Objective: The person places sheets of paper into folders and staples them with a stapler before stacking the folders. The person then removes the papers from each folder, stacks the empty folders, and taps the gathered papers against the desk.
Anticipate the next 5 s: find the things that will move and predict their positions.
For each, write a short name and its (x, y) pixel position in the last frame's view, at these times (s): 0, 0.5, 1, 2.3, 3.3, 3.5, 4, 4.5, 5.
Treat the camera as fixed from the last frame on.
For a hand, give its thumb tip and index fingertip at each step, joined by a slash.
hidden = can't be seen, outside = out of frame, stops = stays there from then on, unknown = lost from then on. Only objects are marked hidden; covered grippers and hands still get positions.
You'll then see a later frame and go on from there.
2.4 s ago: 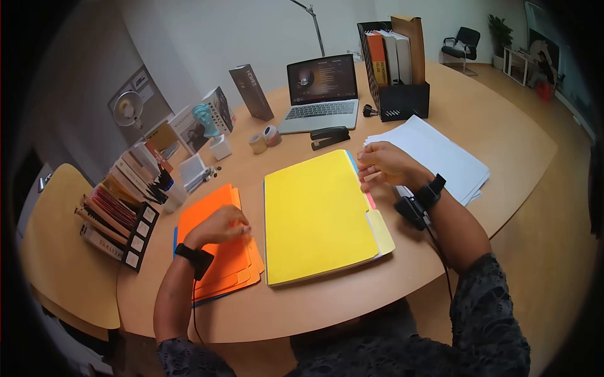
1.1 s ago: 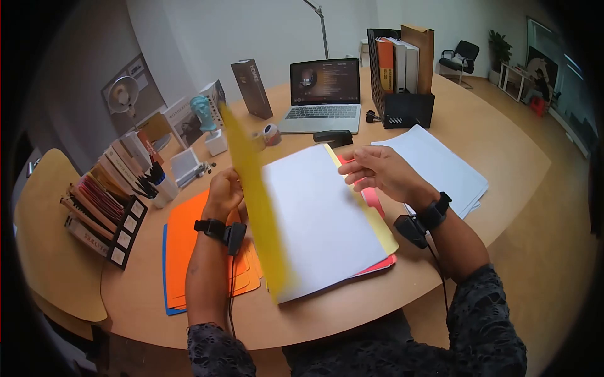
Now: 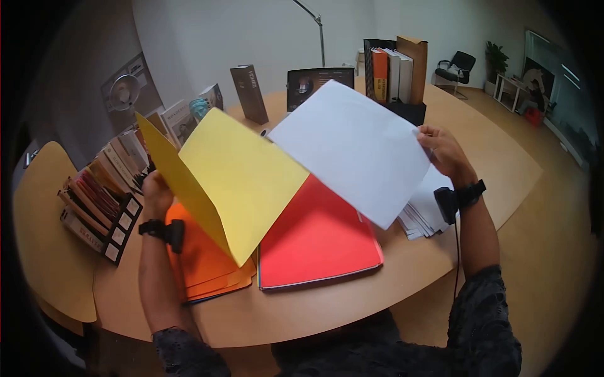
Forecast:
yellow folder: (226, 184) (203, 242) (244, 270) stops
white paper sheet: (354, 151) (425, 177) (420, 174) (420, 174) (420, 174) (420, 174) (420, 174) hidden hidden
red folder with label: (316, 236) (316, 236) (316, 236) (306, 208) (239, 222) (238, 221) (253, 221) (276, 208) (187, 242)
white paper sheet: hidden hidden hidden hidden (300, 222) (302, 210) (425, 135) (424, 170) (424, 170)
left hand: (162, 169)/(170, 164) (159, 204)/(159, 206) (240, 192)/(237, 179) (262, 175)/(265, 170) (211, 267)/(216, 263) (209, 278)/(213, 275) (238, 181)/(242, 181) (204, 162)/(204, 162) (144, 192)/(147, 193)
right hand: (417, 135)/(415, 136) (468, 173)/(464, 173) (404, 149)/(399, 148) (324, 168)/(322, 173) (327, 191)/(327, 194) (331, 196)/(325, 191) (453, 115)/(450, 118) (432, 133)/(436, 127) (358, 153)/(353, 153)

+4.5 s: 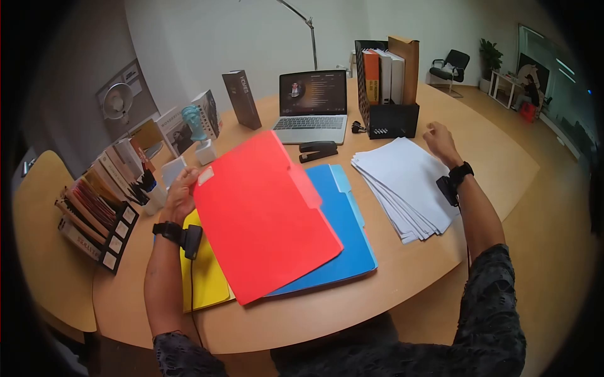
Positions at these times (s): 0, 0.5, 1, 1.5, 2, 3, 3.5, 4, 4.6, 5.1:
red folder with label: (264, 217) (182, 250) (194, 231) stops
blue folder: (340, 240) (340, 240) (340, 240) (340, 240) (312, 230) (272, 222) (231, 230) (229, 220) (215, 219) (228, 229)
white paper sheet: hidden hidden hidden hidden hidden (329, 220) (292, 205) (273, 184) (283, 196) (412, 166)
left hand: (195, 170)/(196, 170) (138, 201)/(142, 201) (227, 209)/(231, 204) (267, 221)/(265, 195) (275, 228)/(262, 199) (231, 175)/(234, 171) (221, 176)/(227, 172) (203, 182)/(207, 174) (214, 177)/(217, 170) (259, 170)/(262, 165)
right hand: (425, 134)/(430, 127) (348, 157)/(344, 158) (352, 163)/(350, 168) (351, 165)/(347, 171) (340, 191)/(341, 193) (341, 167)/(327, 179) (345, 176)/(347, 173) (339, 183)/(339, 186) (347, 193)/(348, 197) (465, 159)/(463, 161)

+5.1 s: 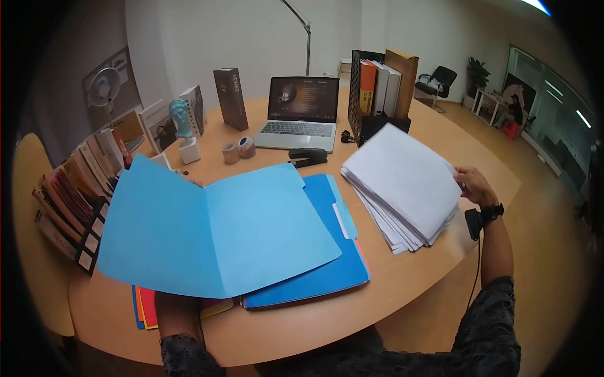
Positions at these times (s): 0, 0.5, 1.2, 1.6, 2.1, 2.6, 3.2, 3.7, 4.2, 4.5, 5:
blue folder: (217, 236) (229, 232) (263, 192) (171, 243) (152, 303) stops
white paper sheet: (404, 179) (411, 190) stops
blue folder: (330, 264) (330, 264) (330, 264) (330, 264) (330, 264) (330, 264) (327, 230) (309, 228) (232, 235) stops
white paper sheet: hidden hidden hidden hidden hidden hidden hidden hidden (293, 236) (339, 187) (413, 174)
left hand: (250, 174)/(254, 169) (247, 176)/(251, 171) (208, 187)/(216, 178) (135, 245)/(140, 243) (271, 282)/(275, 231) (292, 297)/(289, 242) (281, 223)/(271, 197) (249, 188)/(258, 180) unknown
right hand: (455, 176)/(452, 177) (405, 165)/(404, 162) (347, 171)/(337, 182) (354, 169)/(348, 177) (350, 172)/(344, 182) (343, 183)/(340, 186) (332, 201)/(332, 206) (331, 199)/(330, 205) (326, 216)/(322, 211) (380, 169)/(372, 167) (439, 155)/(437, 158)

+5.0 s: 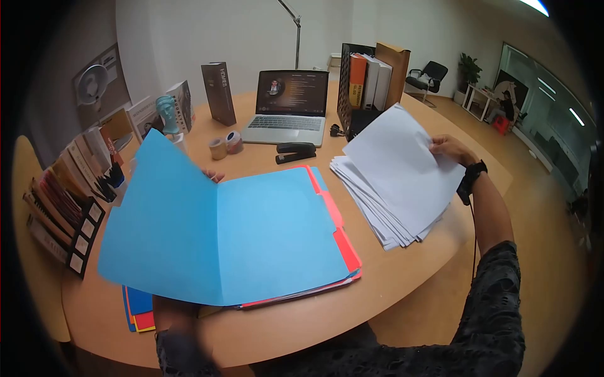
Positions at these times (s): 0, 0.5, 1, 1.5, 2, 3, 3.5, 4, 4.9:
blue folder: (219, 236) (219, 237) (222, 228) (275, 182) (156, 246) stops
white paper sheet: (404, 168) (398, 185) (398, 185) (398, 185) (398, 185) (398, 185) (398, 185) (398, 185) hidden
red folder with label: (345, 250) (345, 250) (345, 250) (345, 250) (345, 250) (294, 230) (293, 221) (218, 214) (216, 239)
white paper sheet: hidden hidden hidden hidden hidden hidden hidden (285, 227) (397, 167)
left hand: (267, 165)/(276, 166) (281, 169)/(289, 172) (264, 161)/(271, 164) (225, 167)/(234, 166) (120, 240)/(124, 241) (259, 221)/(248, 190) (242, 180)/(247, 177) (212, 172)/(215, 171) (230, 174)/(235, 174)
right hand: (431, 149)/(428, 152) (445, 161)/(445, 160) (312, 181)/(315, 178) (329, 170)/(321, 173) (339, 167)/(334, 177) (320, 197)/(316, 198) (318, 198)/(313, 200) (317, 194)/(313, 202) (428, 154)/(427, 155)

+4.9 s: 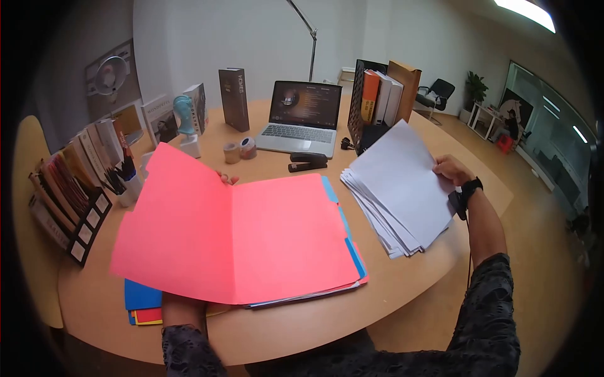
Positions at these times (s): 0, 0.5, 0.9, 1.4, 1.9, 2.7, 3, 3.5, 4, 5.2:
red folder with label: (233, 238) (246, 231) (301, 199) (192, 205) (198, 250) (198, 250) (198, 250) (198, 250) (198, 250) hidden
white paper sheet: (404, 181) (411, 196) (411, 196) (411, 196) (411, 196) (411, 196) (411, 196) (411, 196) (411, 196) hidden
blue folder: (354, 254) (354, 254) (354, 254) (354, 254) (354, 254) (347, 206) (253, 211) (225, 216) (151, 185) (176, 247)
white paper sheet: hidden hidden hidden hidden hidden hidden (284, 202) (268, 182) (350, 165) (414, 197)
left hand: (246, 178)/(252, 178) (230, 175)/(236, 176) (247, 171)/(251, 167) (147, 188)/(155, 184) (200, 229)/(192, 204) (243, 168)/(250, 165) (199, 159)/(208, 160) (149, 163)/(164, 163) (96, 161)/(104, 165) (247, 221)/(244, 230)
right hand: (434, 170)/(433, 171) (369, 161)/(368, 167) (336, 176)/(333, 177) (355, 175)/(351, 179) (345, 182)/(341, 190) (346, 179)/(330, 183) (344, 182)/(346, 175) (334, 198)/(330, 190) (407, 163)/(406, 164) (341, 201)/(340, 206)

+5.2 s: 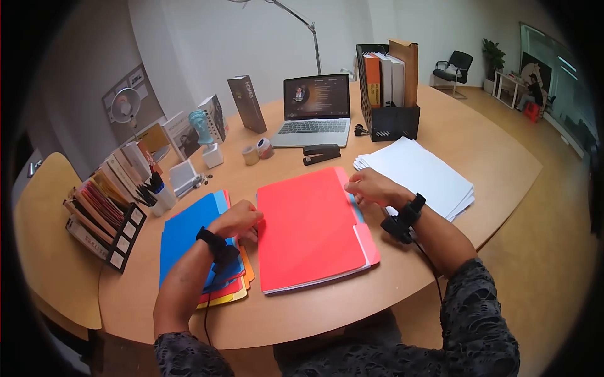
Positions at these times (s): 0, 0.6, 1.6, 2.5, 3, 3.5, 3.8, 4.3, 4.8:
red folder: (310, 229) (314, 223) (301, 198) (205, 207) (204, 199) (188, 191) (167, 236) (200, 251) (191, 243)
white paper sheets: hidden hidden (359, 244) (297, 190) (298, 186) (357, 141) (416, 152) (416, 178) (416, 178)
left hand: (261, 216)/(260, 225) (282, 229)/(264, 222) (243, 163)/(246, 162) (169, 169)/(179, 162) (161, 232)/(168, 220) (122, 211)/(128, 203) (118, 201)/(122, 202) (163, 205)/(164, 205) (252, 208)/(247, 215)
right hand: (347, 188)/(350, 192) (344, 178)/(346, 176) (348, 165)/(340, 175) (346, 187)/(345, 184) (343, 179)/(335, 182) (406, 145)/(399, 142) (451, 149)/(447, 144) (441, 161)/(445, 156) (334, 188)/(339, 184)

